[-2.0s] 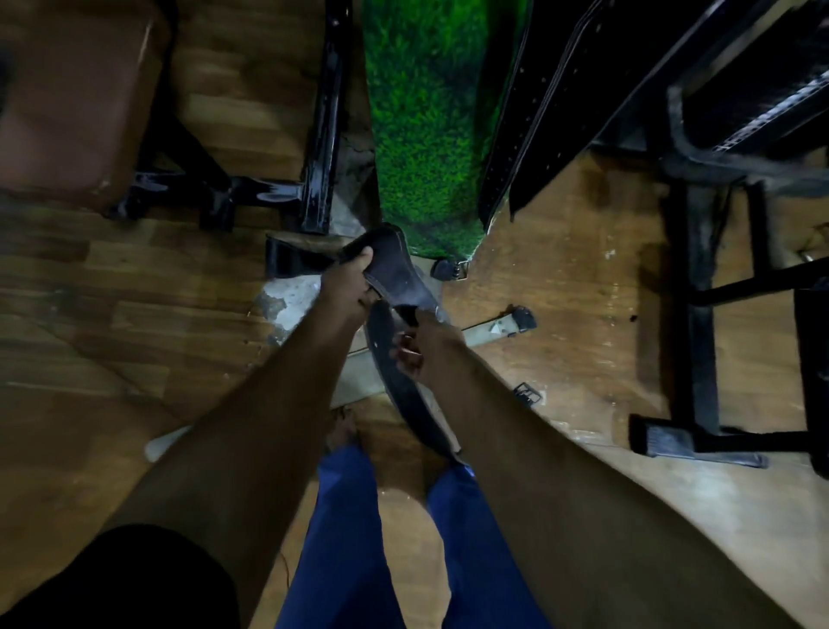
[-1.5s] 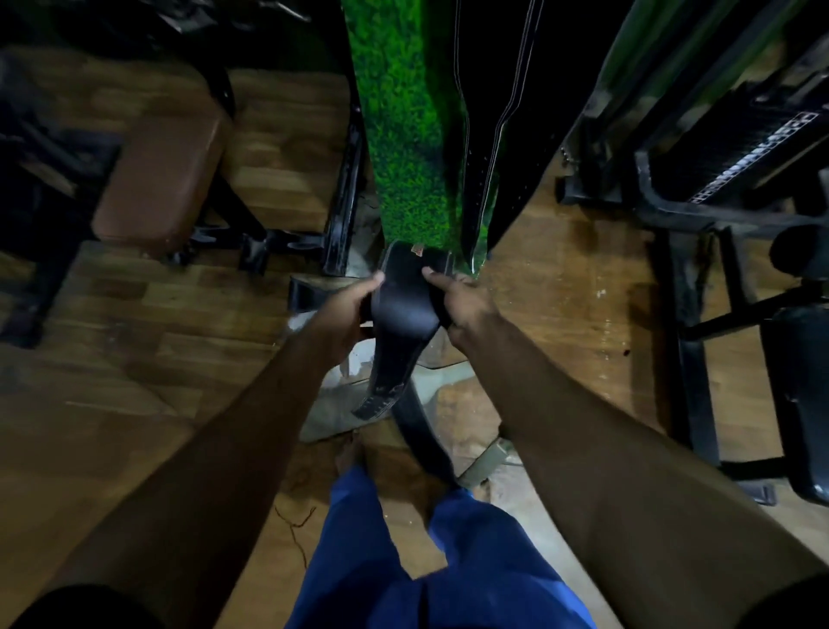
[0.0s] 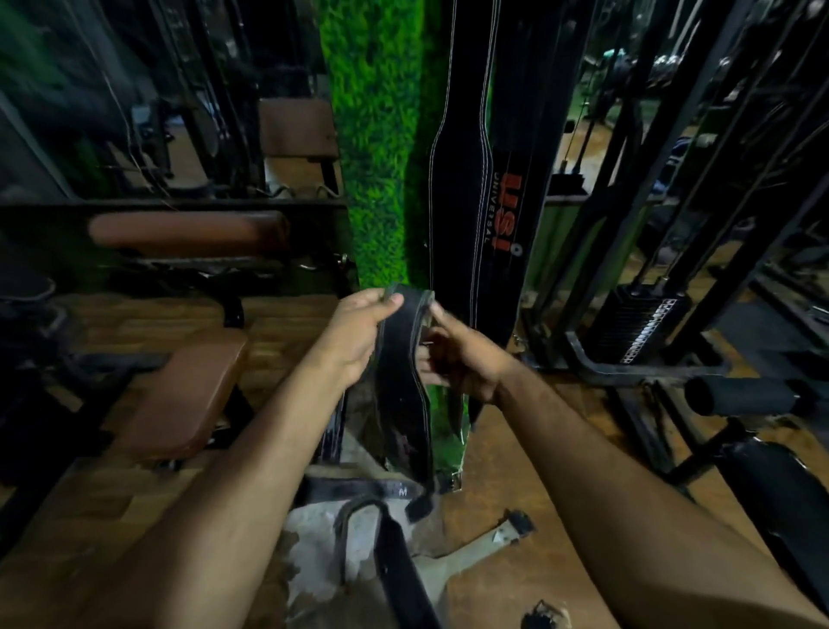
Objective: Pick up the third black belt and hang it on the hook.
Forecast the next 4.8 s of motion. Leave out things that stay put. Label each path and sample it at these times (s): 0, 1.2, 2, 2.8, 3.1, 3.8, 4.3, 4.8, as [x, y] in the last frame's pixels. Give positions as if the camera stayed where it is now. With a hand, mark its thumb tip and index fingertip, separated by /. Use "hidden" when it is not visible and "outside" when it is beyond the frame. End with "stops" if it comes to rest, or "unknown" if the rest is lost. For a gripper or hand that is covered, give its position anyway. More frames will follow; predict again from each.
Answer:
black belt with star logo: [404, 396] [425, 387] [458, 243] [463, 254] [444, 274] [445, 260] [416, 270] [400, 304]
left hand: [402, 303]/[409, 305] [427, 228]/[442, 237] [489, 1]/[480, 47] [487, 84]/[507, 79] [443, 217]/[459, 206] outside/[452, 5] outside [337, 5]/[345, 15]
right hand: [420, 309]/[412, 339] [434, 189]/[434, 212] outside outside outside [440, 68]/[470, 115] [381, 192]/[402, 204] [386, 270]/[407, 277]

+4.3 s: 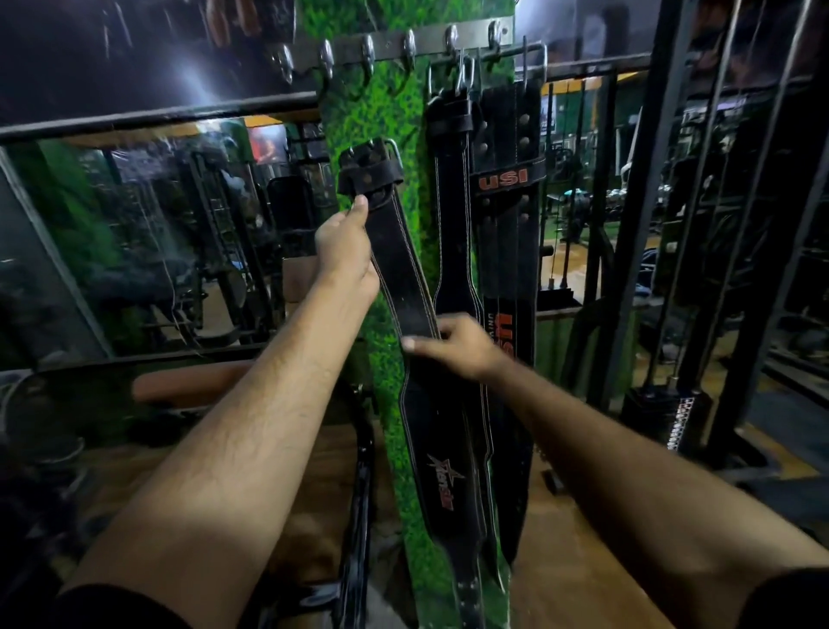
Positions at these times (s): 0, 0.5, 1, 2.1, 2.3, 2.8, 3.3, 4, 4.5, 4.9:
black belt with star logo: [434, 409] [423, 437] [408, 424] [429, 400] [435, 368] [424, 320] [434, 337] [436, 353] [434, 357] [435, 389]
left hand: [372, 206]/[379, 213] [361, 233]/[368, 239] [377, 246]/[387, 254] [385, 175]/[392, 187] [381, 129]/[400, 154] [383, 49]/[398, 76] [398, 87]/[411, 119] [429, 286]/[418, 309] [437, 396]/[436, 393] [443, 471]/[445, 472]
right hand: [400, 349]/[417, 353] [407, 408]/[426, 412] [403, 241]/[400, 257] [406, 187]/[418, 198] [414, 146]/[417, 157] [416, 60]/[423, 71] [417, 128]/[435, 119] [422, 298]/[446, 321] [433, 407]/[438, 405] [441, 480]/[446, 477]

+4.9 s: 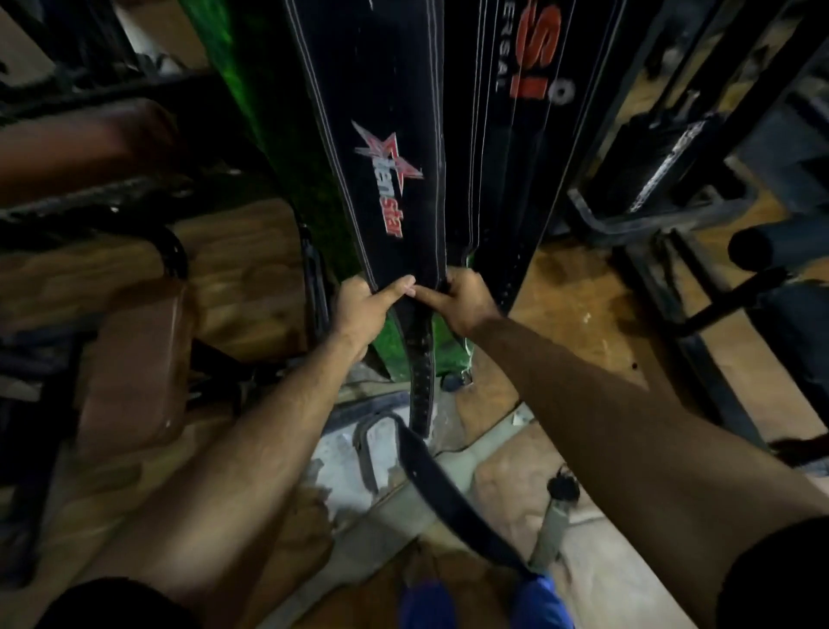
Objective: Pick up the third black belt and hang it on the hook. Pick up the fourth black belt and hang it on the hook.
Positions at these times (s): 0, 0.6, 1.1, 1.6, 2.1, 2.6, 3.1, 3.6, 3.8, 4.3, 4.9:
black belt with star logo: [382, 143] [380, 42] stops
wide black embossed USI belt: [453, 506] [453, 506] [453, 506] [453, 506] [462, 480] [476, 485] [491, 463] [517, 466] [532, 487] [616, 476] [595, 422]
left hand: [411, 279]/[414, 284] [426, 415]/[425, 412] [462, 491]/[464, 488] [459, 527]/[459, 522] [468, 508]/[464, 503] [466, 500]/[461, 496] [479, 448]/[473, 453] [473, 416]/[478, 418] [484, 405]/[470, 410] [560, 375]/[557, 373] [626, 268]/[635, 282]
right hand: [408, 292]/[414, 283] [461, 407]/[458, 408] [487, 464]/[487, 469] [486, 507]/[483, 510] [481, 529]/[483, 518] [480, 516]/[480, 505] [497, 466]/[508, 450] [517, 424]/[518, 429] [533, 407]/[522, 408] [646, 365]/[631, 360] [682, 304]/[674, 318]

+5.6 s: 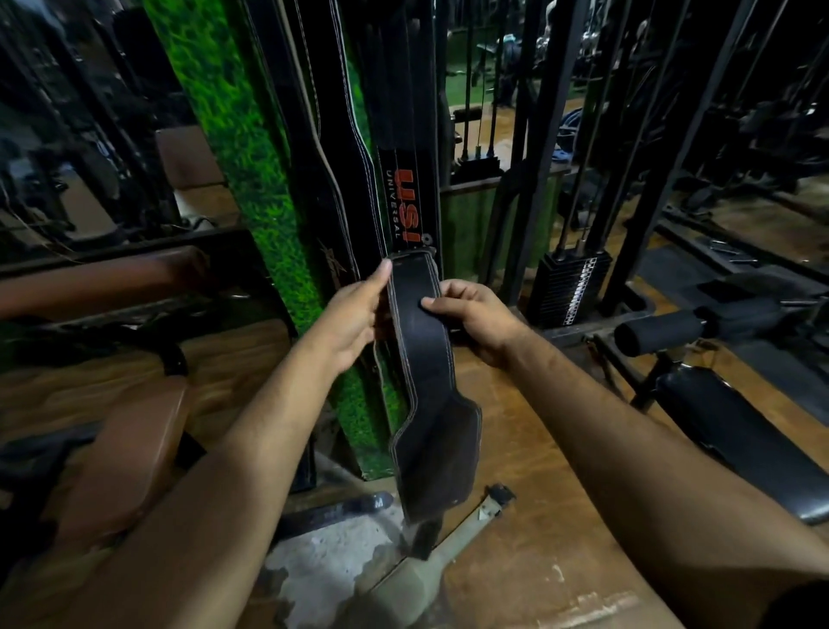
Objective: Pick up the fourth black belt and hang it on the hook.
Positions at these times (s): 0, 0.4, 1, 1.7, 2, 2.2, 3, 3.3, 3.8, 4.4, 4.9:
wide black embossed USI belt: [437, 434] [420, 436] [380, 375] [328, 265] [349, 286] [346, 291] [339, 301] [349, 324] [322, 334] [323, 356] [277, 364]
left hand: [394, 267]/[411, 283] [405, 298]/[414, 296] [302, 78]/[306, 66] outside [325, 149]/[325, 140] [328, 149]/[329, 134] outside outside outside/[170, 11] [166, 75]/[170, 83] [202, 136]/[193, 112]
right hand: [419, 307]/[435, 307] [419, 260]/[417, 260] [328, 125]/[331, 149] outside outside outside outside [255, 77]/[280, 107] [268, 263]/[285, 262] [286, 247]/[310, 262] [185, 84]/[207, 103]

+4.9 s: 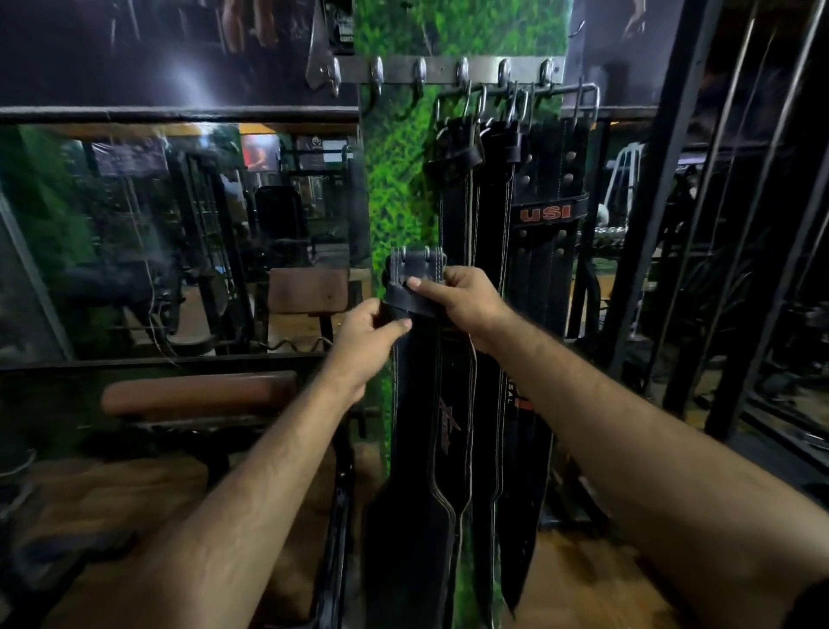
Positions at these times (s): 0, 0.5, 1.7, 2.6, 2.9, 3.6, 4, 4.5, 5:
wide black embossed USI belt: [412, 525] [386, 488] [366, 408] [349, 393] [349, 401] [353, 415] [365, 475] [369, 539] [374, 435]
left hand: [409, 320]/[405, 303] [371, 239]/[381, 252] [335, 93]/[339, 115] [348, 223]/[349, 241] [353, 318]/[354, 327] [361, 492]/[353, 477] [366, 541]/[354, 527] [374, 573]/[366, 572] outside
right hand: [410, 287]/[416, 298] [370, 257]/[411, 282] [354, 107]/[366, 133] [355, 247]/[356, 262] [353, 327]/[361, 345] [365, 496]/[372, 482] [375, 544]/[380, 531] [384, 576]/[390, 578] outside

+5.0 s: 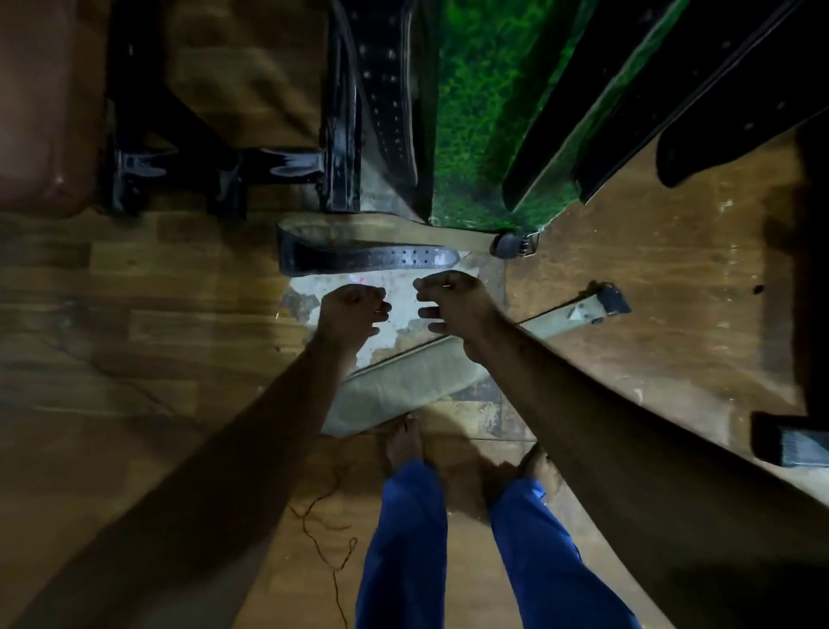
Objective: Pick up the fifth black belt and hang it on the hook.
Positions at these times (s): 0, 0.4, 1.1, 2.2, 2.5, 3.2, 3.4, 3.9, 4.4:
black Iron Blast belt: [304, 252] [304, 252] [290, 275] [608, 441] hidden hidden hidden hidden hidden
left hand: [377, 297]/[384, 302] [329, 263]/[329, 275] [282, 273]/[307, 266] [519, 331]/[523, 316] [659, 402]/[644, 368] unknown
right hand: [417, 285]/[421, 290] [351, 274]/[357, 279] [318, 280]/[314, 276] [567, 310]/[546, 321] [675, 386]/[627, 368] unknown

